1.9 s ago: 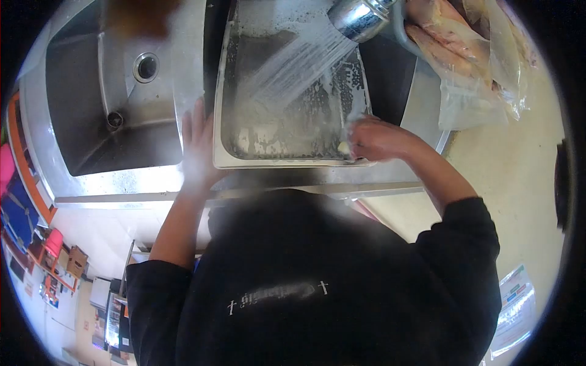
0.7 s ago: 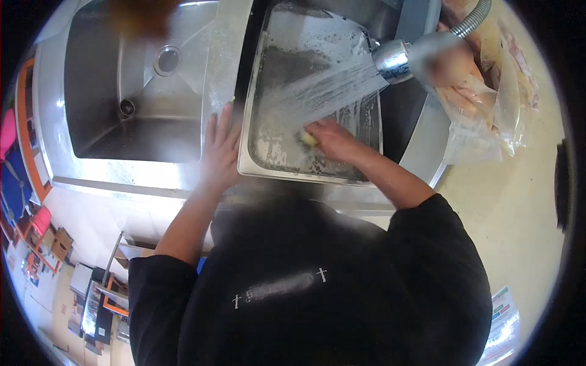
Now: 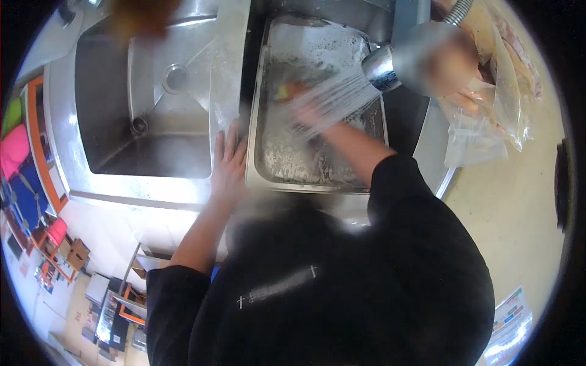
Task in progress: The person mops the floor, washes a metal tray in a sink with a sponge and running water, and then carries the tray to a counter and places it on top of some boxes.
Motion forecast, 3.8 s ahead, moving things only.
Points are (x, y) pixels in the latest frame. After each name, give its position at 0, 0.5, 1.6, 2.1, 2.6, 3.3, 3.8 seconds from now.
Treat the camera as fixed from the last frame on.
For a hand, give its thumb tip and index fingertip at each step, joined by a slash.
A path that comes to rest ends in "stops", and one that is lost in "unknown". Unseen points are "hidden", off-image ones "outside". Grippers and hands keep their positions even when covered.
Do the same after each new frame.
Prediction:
yellow and green sponge: (284, 92) (268, 66) (264, 110) (259, 62) (353, 144) (363, 63) (370, 47)
left hand: (261, 174)/(254, 138) (269, 173)/(256, 135) (264, 167)/(256, 135) (263, 171)/(255, 136) (258, 168)/(253, 137) (251, 164)/(251, 136) (248, 163)/(251, 137)
right hand: (283, 104)/(288, 99) (267, 63)/(271, 61) (261, 105)/(257, 92) (256, 71)/(262, 52) (351, 143)/(346, 135) (367, 74)/(370, 67) (366, 59)/(374, 51)

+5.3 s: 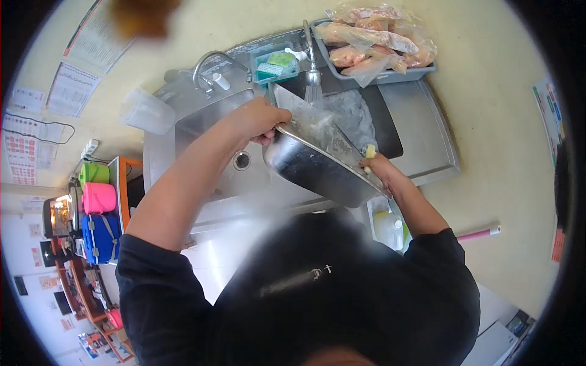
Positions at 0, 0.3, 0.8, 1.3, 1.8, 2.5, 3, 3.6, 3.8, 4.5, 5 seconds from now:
rectangular metal tray: (322, 151) (314, 154) (334, 174) (329, 164) (327, 168) stops
yellow and green sponge: (370, 156) (374, 154) (383, 152) (292, 153) (288, 127) (291, 118) (292, 111) (374, 154) (359, 123) (350, 125) (343, 126)
left hand: (290, 117)/(281, 126) (266, 180)/(266, 176) (281, 211)/(283, 200) (297, 214)/(294, 199) (294, 229)/(285, 214) (292, 224)/(283, 214) (289, 222)/(280, 214) (286, 222)/(279, 209) (287, 223)/(279, 212) stops
right hand: (359, 163)/(360, 158) (363, 165)/(366, 153) (380, 162)/(385, 146) (295, 156)/(299, 143) (293, 125)/(296, 123) (316, 109)/(314, 104) (299, 111)/(296, 107) (369, 152)/(381, 138) (355, 125)/(362, 117) (317, 124)/(303, 119) (346, 125)/(342, 120)

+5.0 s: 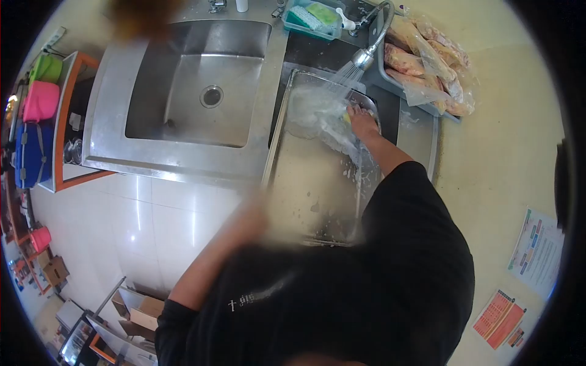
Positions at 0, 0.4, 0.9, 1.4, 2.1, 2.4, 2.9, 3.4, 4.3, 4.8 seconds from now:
rectangular metal tray: (320, 157) (319, 155) (315, 156) (315, 171) (320, 155) (326, 155) (328, 149) (327, 153) (330, 152) (327, 144)
yellow and green sponge: (349, 116) hidden hidden hidden hidden (302, 124) (337, 107) (367, 93) (294, 103) (305, 80)
left hand: (267, 213)/(259, 198) (266, 214)/(257, 198) (262, 213)/(254, 200) (264, 216)/(259, 202) (267, 212)/(258, 192) (268, 210)/(260, 194) (273, 208)/(264, 191) (268, 208)/(260, 194) (270, 207)/(266, 188) (268, 199)/(265, 183)
right hand: (352, 118)/(350, 109) (331, 108)/(339, 101) (324, 98)/(319, 94) (360, 144)/(361, 139) (320, 114)/(329, 106) (311, 132)/(315, 118) (299, 98)/(295, 92) (350, 102)/(347, 97) (302, 109)/(304, 104) (313, 72)/(307, 69)

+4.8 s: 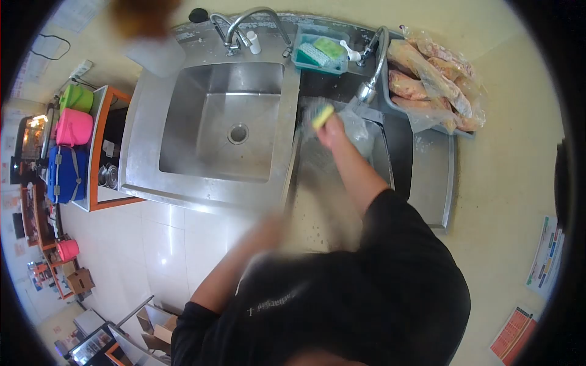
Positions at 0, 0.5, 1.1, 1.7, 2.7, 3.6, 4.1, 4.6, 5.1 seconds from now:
rectangular metal tray: (337, 178) (337, 188) (343, 190) (355, 187) (353, 183) (367, 198) (343, 240) (344, 258) (340, 218)
yellow and green sponge: (320, 115) (319, 50) stops
chrome flexible spray faucet head: (366, 91) (366, 91) (386, 93) (388, 105) (383, 101) stops
left hand: (284, 230)/(282, 216) (285, 224)/(281, 214) (288, 212)/(284, 208) (302, 198)/(293, 200) (342, 179)/(321, 183) (357, 201)/(334, 194) (254, 247)/(259, 238) (242, 240)/(249, 238) (264, 190)/(267, 168)
right hand: (324, 109)/(319, 106) (363, 115)/(361, 108) (383, 87)/(376, 83) (385, 101)/(381, 97) (381, 195)/(375, 188) (389, 206)/(383, 196) (406, 229)/(404, 221) (423, 247)/(425, 238) (360, 254)/(387, 251)

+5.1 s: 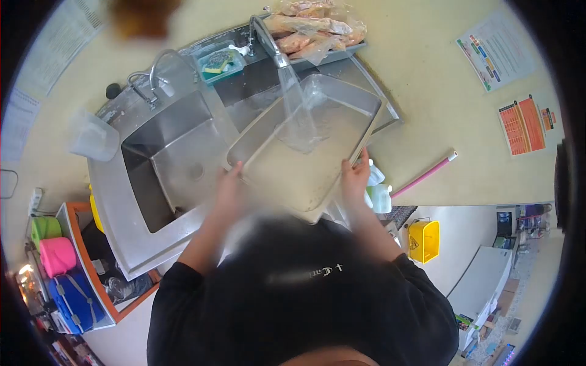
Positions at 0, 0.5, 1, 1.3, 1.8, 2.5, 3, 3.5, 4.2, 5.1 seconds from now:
rectangular metal tray: (309, 146) (324, 138) (331, 124) (336, 125) (337, 126) (343, 137) (347, 133) (358, 128) (353, 121) (356, 127)
chrome flexible spray faucet head: (281, 60) (281, 60) (281, 60) (281, 60) (281, 60) (281, 60) (281, 60) (281, 60) (280, 57) (270, 67)
left hand: (242, 166)/(233, 154) (250, 133)/(245, 116) (273, 100)/(271, 92) (299, 117)/(300, 106) (304, 131)/(307, 127) (273, 125)/(265, 114) (282, 117)/(275, 109) (314, 122)/(322, 113) (294, 60)/(277, 54) (283, 126)/(282, 116)
right hand: (344, 161)/(362, 148) (388, 153)/(389, 151) (403, 155)/(404, 152) (388, 169)/(391, 164) (383, 172)/(384, 170) (379, 179)/(380, 176) (405, 169)/(399, 170) (400, 168)/(400, 162) (381, 170)/(380, 171) (382, 180)/(382, 179)

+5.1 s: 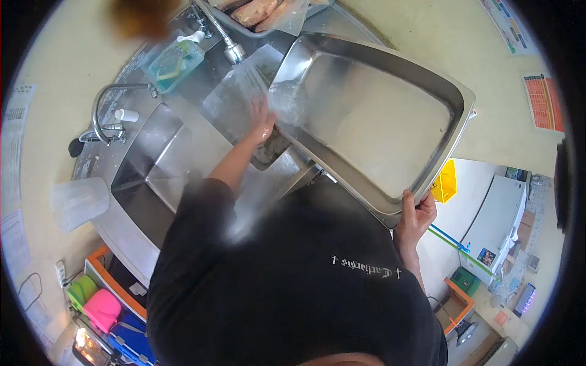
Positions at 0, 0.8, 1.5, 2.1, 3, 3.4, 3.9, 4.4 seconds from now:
rectangular metal tray: (371, 121) (372, 132) (361, 132) (307, 131) (224, 155) (223, 160) (227, 153) (228, 158)
left hand: (274, 111)/(269, 99) (288, 115)/(276, 99) (274, 114)/(269, 100) (221, 129)/(220, 126) (209, 225)/(198, 218) (221, 230)/(207, 224) (230, 222)/(218, 217) (223, 226)/(209, 223)
right hand: (409, 192)/(409, 190) (411, 199)/(411, 194) (406, 198)/(406, 195) (411, 162)/(408, 158) (298, 104)/(293, 88) (265, 120)/(264, 117) (285, 150)/(277, 154) (282, 110)/(282, 109)

